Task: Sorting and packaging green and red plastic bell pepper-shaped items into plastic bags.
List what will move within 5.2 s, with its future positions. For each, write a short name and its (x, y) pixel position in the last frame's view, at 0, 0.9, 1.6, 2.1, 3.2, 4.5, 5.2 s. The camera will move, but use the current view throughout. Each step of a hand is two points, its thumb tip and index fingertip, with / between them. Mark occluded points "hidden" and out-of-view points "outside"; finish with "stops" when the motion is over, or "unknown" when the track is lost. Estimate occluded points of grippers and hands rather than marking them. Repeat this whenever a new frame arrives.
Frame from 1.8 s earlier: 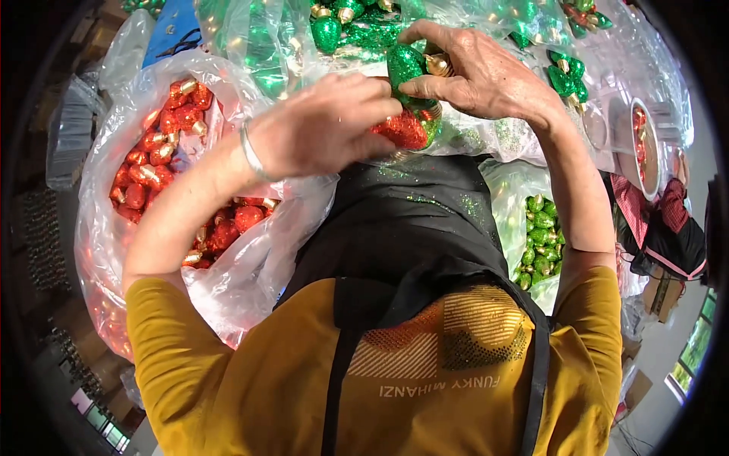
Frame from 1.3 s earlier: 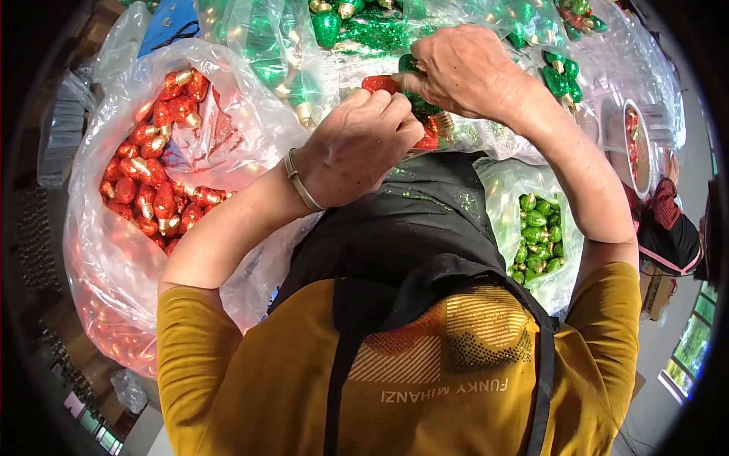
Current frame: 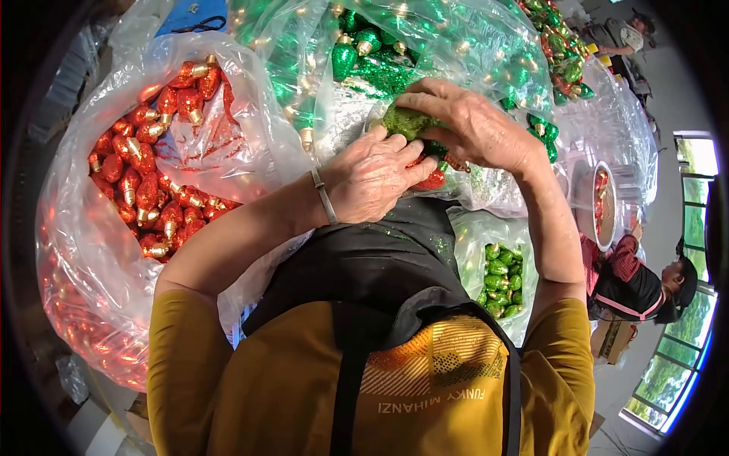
clear plastic tub: (419, 155) (416, 151) (404, 154) (416, 150) (532, 101) (564, 75) (579, 82)
dark green glitter bulb: (433, 146) hidden (439, 128) (445, 125) hidden hidden hidden
red glitter bulb: (428, 177) (438, 172) (418, 161) (430, 156) (566, 98) hidden hidden
lime green glitter bulb: (408, 120) (394, 121) (405, 119) (411, 116) (570, 73) hidden hidden
left hand: (396, 185)/(430, 160) (397, 190)/(422, 159) (396, 169)/(398, 138) (412, 165)/(420, 128) (377, 135)/(382, 113) (370, 136)/(371, 130) (353, 149)/(354, 149)
right hand: (425, 128)/(406, 94) (414, 119)/(400, 101) (448, 150)/(456, 143) (438, 140)/(447, 123) (572, 116)/(583, 112) (574, 62)/(583, 67) (583, 54)/(592, 52)

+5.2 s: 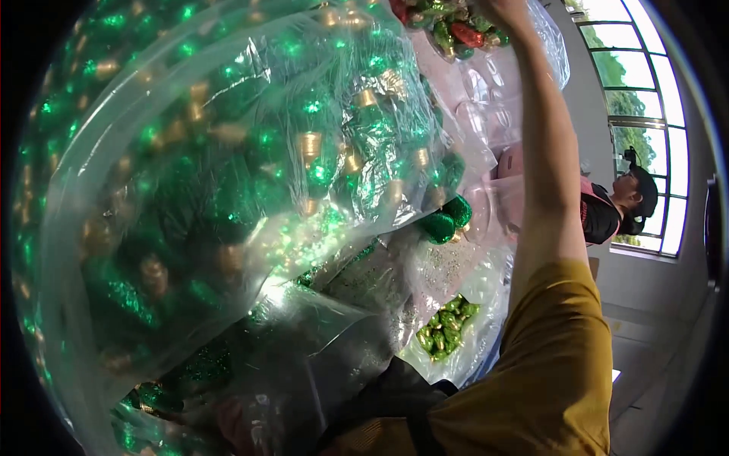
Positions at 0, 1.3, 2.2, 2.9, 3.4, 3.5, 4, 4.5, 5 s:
large plastic bag of green bulbs: (228, 171) (228, 171) (228, 171) (100, 157) (108, 124) (129, 97) (101, 127) (140, 214) (181, 341)
heap of dark green bulbs: hidden hidden hidden (146, 260) (156, 209) (173, 188) (151, 241) (216, 293) (208, 356)
left hand: (258, 422)/(252, 407) outside outside (77, 339)/(58, 320) unknown
right hand: outside (485, 423)/(502, 449) (497, 405)/(507, 391) (141, 228)/(122, 200) (260, 5)/outside outside (251, 12)/outside (156, 166)/(145, 140) (54, 275)/(68, 186)

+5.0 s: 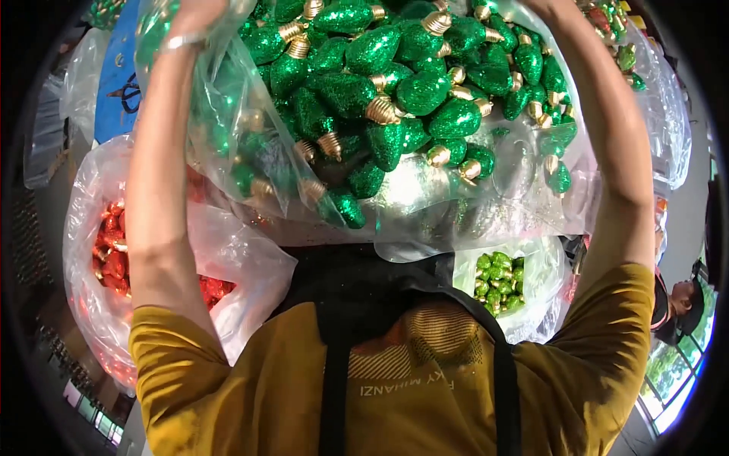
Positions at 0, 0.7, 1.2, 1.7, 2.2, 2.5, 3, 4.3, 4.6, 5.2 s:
large plastic bag of green bulbs: (376, 57) (350, 30) stops
clear plastic tub: hidden (418, 150) (417, 158) (403, 174) (406, 181) (406, 181) (406, 181) (406, 181) (406, 182) (398, 189)
dark green glitter bulb: (345, 207) (345, 207) (345, 207) (313, 191) (333, 204) (130, 260) (178, 176) (388, 287) stops
red glitter bulb: hidden hidden hidden hidden hidden hidden (156, 146) (451, 210) (415, 251) (390, 243)
lime green glitter bulb: hidden hidden hidden hidden hidden hidden hidden (483, 210) (445, 198) (396, 248)
left hand: outside (275, 184)/(277, 175) (275, 217)/(281, 191) (315, 205)/(327, 182) (339, 207)/(326, 184) (126, 241)/(121, 233) (171, 143)/(143, 150) (415, 207)/(447, 174) (395, 228)/(421, 202) (375, 246)/(385, 225)
right hand: outside (427, 210)/(428, 211) (420, 233)/(440, 205) (413, 278)/(422, 268) (469, 282)/(472, 278) (521, 269)/(524, 264) (435, 209)/(443, 204) (473, 254)/(503, 230) (461, 243)/(481, 219) (380, 262)/(392, 246)

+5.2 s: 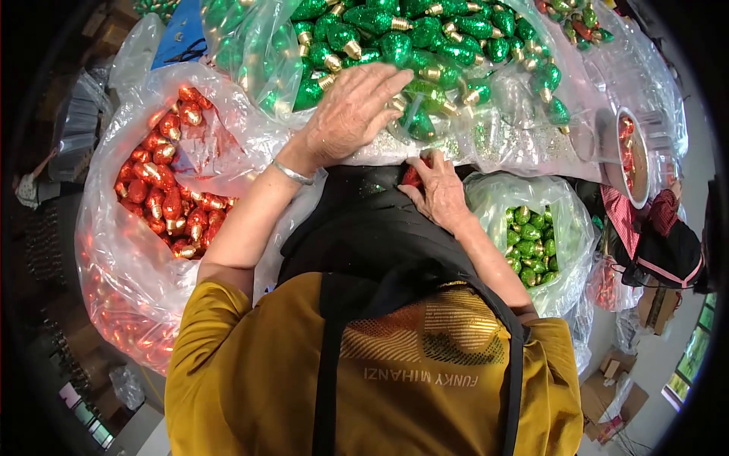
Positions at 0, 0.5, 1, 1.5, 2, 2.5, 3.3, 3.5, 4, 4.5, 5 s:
clear plastic tub: (416, 112) (415, 120) (403, 135) (396, 129) (393, 123) (387, 108) (387, 134) stops
red glitter bulb: (415, 174) (402, 105) (388, 123) (387, 111) stops
lime green glitter bulb: hidden hidden hidden hidden (517, 268) (520, 234) (516, 120) (510, 119) (497, 116) (499, 151) (466, 132)
dark green glitter bulb: hidden hidden hidden hidden hidden hidden hidden hidden hidden (487, 112) (423, 123)
red glitter bulb: hidden hidden hidden hidden hidden hidden hidden hidden hidden (188, 222) (402, 60)
left hand: (398, 110)/(403, 83) (384, 134)/(392, 118) (360, 145)/(377, 136) (344, 118)/(359, 108) (396, 136)/(413, 123) (357, 142)/(372, 132) (315, 132)/(345, 109) (187, 162)/(183, 143) (198, 215)/(192, 209) (202, 222)/(188, 216) (405, 84)/(389, 46)
right hand: (406, 187)/(417, 166) (452, 102)/(451, 71) (421, 112)/(414, 99) (417, 88)/(413, 82) (521, 254)/(518, 258) (520, 268)/(515, 264) (501, 114)/(504, 105) (487, 100)/(480, 78) (474, 115)/(484, 105) (492, 115)/(493, 101) (430, 146)/(433, 99)

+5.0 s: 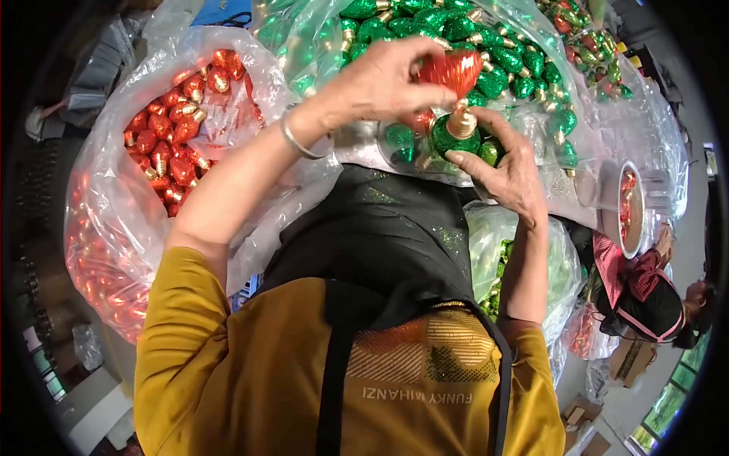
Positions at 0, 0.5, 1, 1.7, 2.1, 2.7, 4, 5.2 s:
clear plastic tub: (410, 139) (410, 139) (410, 139) (430, 147) (431, 162) (425, 155) (434, 143) (434, 159)
lime green glitter bulb: (490, 152) (489, 149) (487, 159) hidden hidden (500, 145) (453, 88) (419, 128)
dark green glitter bulb: (456, 133) (463, 124) (465, 130) (447, 121) (424, 124) (435, 136) (429, 121) hidden
red glitter bulb: (450, 72) (411, 125) (432, 162) (443, 167) (436, 176) (438, 181) (439, 162) (443, 175)
left hand: (449, 94)/(439, 58) (424, 124)/(411, 108) (426, 167)/(422, 150) (442, 205)/(418, 175) (425, 202)/(414, 175) (424, 194)/(411, 179) (415, 167)/(420, 161) (427, 189)/(417, 172)
right hand: (459, 155)/(469, 114) (455, 139)/(479, 109) (459, 137)/(484, 115) (440, 131)/(452, 98) (435, 138)/(438, 119) (458, 174)/(462, 166) (478, 101)/(483, 75) (439, 140)/(425, 123)

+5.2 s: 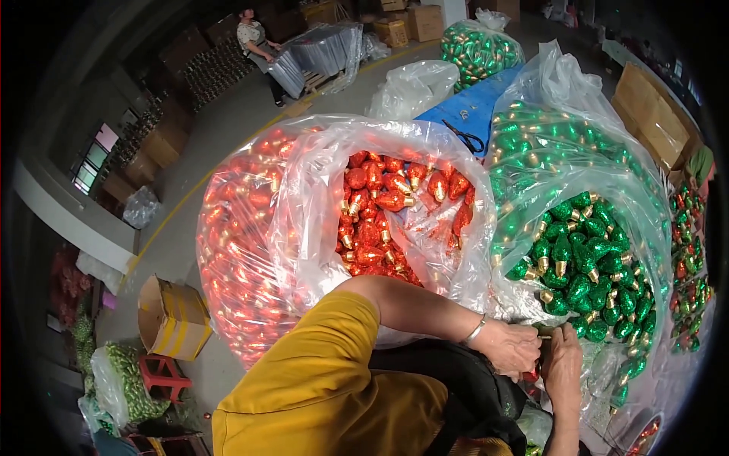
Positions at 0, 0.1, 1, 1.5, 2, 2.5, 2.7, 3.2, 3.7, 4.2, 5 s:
clear plastic tub: (535, 359) (535, 359) (538, 349) (530, 306) (535, 318) (535, 318) (535, 318) (535, 318) (535, 318) (535, 318) (529, 318)
lime green glitter bulb: (544, 336) (546, 336) hidden hidden (544, 300) (544, 300) (544, 300) hidden hidden hidden hidden
dark green glitter bulb: hidden hidden (549, 342) (539, 301) (552, 318) (552, 318) (552, 318) (552, 318) hidden hidden hidden
red glitter bulb: (532, 372) (530, 374) (541, 362) (531, 323) (538, 333) stops
red glitter bulb: hidden hidden hidden hidden hidden (360, 247) (387, 235) (560, 312) (563, 298) (555, 291) (553, 287)
lime green glitter bulb: hidden hidden hidden outside outside hidden hidden hidden (568, 362) (569, 355) (570, 340)
dark green glitter bulb: hidden hidden hidden hidden (573, 322) (573, 322) (570, 322) (570, 323) (591, 321) (570, 306) (531, 306)
left hand: (515, 375)/(518, 360) (514, 380)/(517, 363) (533, 351)/(558, 344) (526, 304)/(554, 307) (406, 222)/(404, 212) (354, 258)/(364, 234) (381, 250)/(390, 217) (549, 310)/(573, 303) (552, 302)/(571, 288) (549, 297)/(565, 280) (544, 289)/(558, 278)
right hand: (548, 349)/(548, 333) (551, 348)/(549, 335) (522, 452)/(522, 453) outside outside (581, 330)/(590, 310) (566, 333)/(585, 315) (561, 332)/(581, 323) (584, 323)/(591, 322) (566, 318)/(583, 322) (523, 314)/(546, 318)

